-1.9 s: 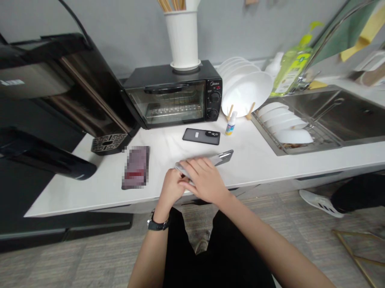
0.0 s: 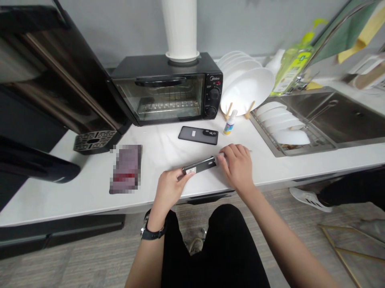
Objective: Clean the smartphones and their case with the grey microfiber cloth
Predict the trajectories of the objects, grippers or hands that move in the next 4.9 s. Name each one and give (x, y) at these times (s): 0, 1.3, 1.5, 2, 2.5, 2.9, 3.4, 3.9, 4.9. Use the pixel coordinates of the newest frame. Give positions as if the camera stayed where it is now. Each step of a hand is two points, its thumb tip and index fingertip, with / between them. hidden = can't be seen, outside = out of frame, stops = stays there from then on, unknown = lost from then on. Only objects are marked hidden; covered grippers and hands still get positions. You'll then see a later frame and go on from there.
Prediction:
grey microfiber cloth: (233, 154) (226, 155) (197, 166) (212, 160) (226, 157) (226, 157) (204, 166) (195, 167) (224, 154)
right hand: (210, 159)/(213, 156) (212, 157)/(209, 157) (182, 171)/(180, 168) (199, 162)/(197, 164) (215, 152)/(213, 161) (210, 159)/(209, 163) (186, 171)/(188, 161) (172, 172)/(177, 173) (212, 151)/(211, 159)

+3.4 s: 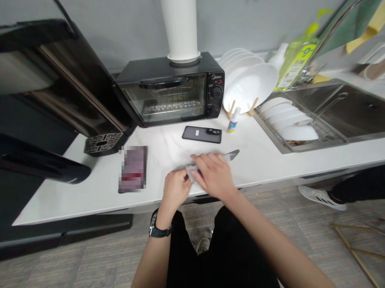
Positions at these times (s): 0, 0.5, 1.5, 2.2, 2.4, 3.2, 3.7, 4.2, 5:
black smartphone: (214, 162) (214, 162) (205, 165) (211, 160) (212, 160) (208, 164) (207, 163) (210, 161) (206, 164)
grey microfiber cloth: (208, 164) (199, 165) (228, 151) (209, 161) (202, 166) (236, 150) (226, 152) (210, 161) (227, 154)
right hand: (191, 169)/(192, 159) (178, 171)/(182, 172) (216, 149)/(215, 157) (193, 159)/(198, 166) (186, 165)/(192, 167) (224, 144)/(224, 154) (212, 147)/(215, 157) (196, 157)/(201, 163) (216, 148)/(216, 157)

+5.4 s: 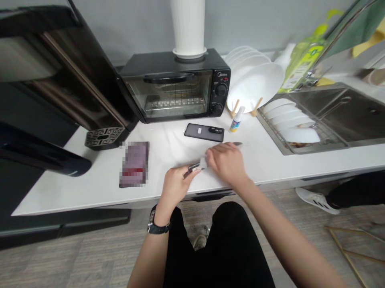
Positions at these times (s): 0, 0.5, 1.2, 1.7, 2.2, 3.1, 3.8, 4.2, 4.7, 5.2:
black smartphone: (208, 162) (206, 157) (209, 146) (207, 151) (208, 151) (208, 151) (210, 154) stops
grey microfiber cloth: (220, 155) (217, 159) (222, 140) (227, 127) (226, 134) (226, 134) (218, 132) (216, 134) (225, 130) (223, 128)
left hand: (195, 170)/(190, 181) (210, 159)/(208, 156) (215, 145)/(210, 153) (206, 154)/(207, 161) (205, 154)/(207, 161) (208, 151)/(207, 154) (205, 153)/(206, 161) (203, 154)/(205, 159) (202, 155)/(203, 160) (204, 153)/(205, 157)
right hand: (207, 152)/(209, 159) (231, 139)/(200, 150) (222, 120)/(220, 140) (193, 136)/(199, 144) (192, 138)/(198, 145) (190, 134)/(195, 142) (204, 122)/(209, 133) (204, 128)/(205, 134) (190, 136)/(198, 144) (191, 139)/(198, 142)

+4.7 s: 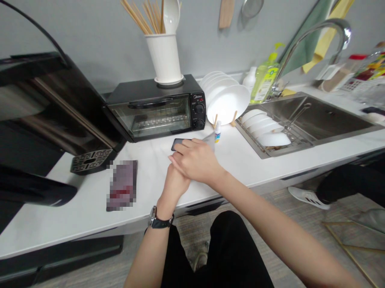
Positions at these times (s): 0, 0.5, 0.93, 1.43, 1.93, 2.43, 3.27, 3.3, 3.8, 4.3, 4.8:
black smartphone: (196, 166) (197, 167) (198, 167) (199, 169) (199, 171) (199, 173) (208, 172) stops
grey microfiber cloth: (203, 145) (202, 143) (200, 149) (205, 150) (187, 159) (217, 157) (191, 178) (192, 178) (196, 178) (194, 178) (196, 175)
right hand: (172, 154)/(182, 159) (173, 156)/(181, 157) (185, 141)/(193, 147) (181, 150)/(185, 157) (174, 159)/(181, 160) (226, 147)/(226, 161) (178, 184)/(172, 175) (174, 189)/(167, 176) (176, 187)/(174, 178) (169, 188)/(170, 181) (171, 189)/(169, 176)

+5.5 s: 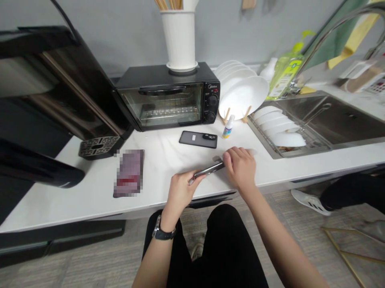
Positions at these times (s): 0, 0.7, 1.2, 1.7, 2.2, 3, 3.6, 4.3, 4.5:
black smartphone: (209, 170) (218, 166) (217, 166) (216, 165) (215, 164) (213, 162) (208, 159) (208, 164) (208, 164)
grey microfiber cloth: (235, 157) (210, 168) (211, 168) (209, 167) (211, 165) (224, 155) (220, 146) (220, 146) (216, 146)
left hand: (202, 176)/(202, 177) (192, 178)/(191, 188) (195, 176)/(195, 186) (194, 176)/(193, 185) unknown
right hand: (217, 156)/(215, 159) (182, 180)/(180, 171) (192, 171)/(190, 172) (185, 173)/(186, 171) (186, 173)/(188, 173) (206, 154)/(210, 156) (198, 149)/(209, 146) (199, 153)/(200, 150) (200, 150)/(206, 150)

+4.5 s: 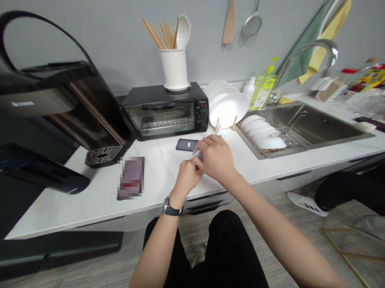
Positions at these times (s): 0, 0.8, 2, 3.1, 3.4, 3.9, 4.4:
black smartphone: (202, 166) (202, 168) (204, 169) (209, 168) (206, 170) (210, 169) (210, 170)
grey microfiber cloth: (206, 149) (206, 156) (221, 162) (198, 171) (214, 165) (198, 169) (196, 170)
left hand: (199, 167)/(201, 170) (204, 169)/(204, 165) (194, 181)/(191, 157) (192, 181)/(188, 158) (194, 181)/(189, 157) (191, 180)/(187, 158) (191, 181)/(188, 158)
right hand: (193, 153)/(198, 153) (201, 156)/(201, 152) (202, 176)/(204, 162) (190, 187)/(190, 172) (194, 183)/(202, 164) (186, 189)/(191, 169) (185, 188)/(190, 170)

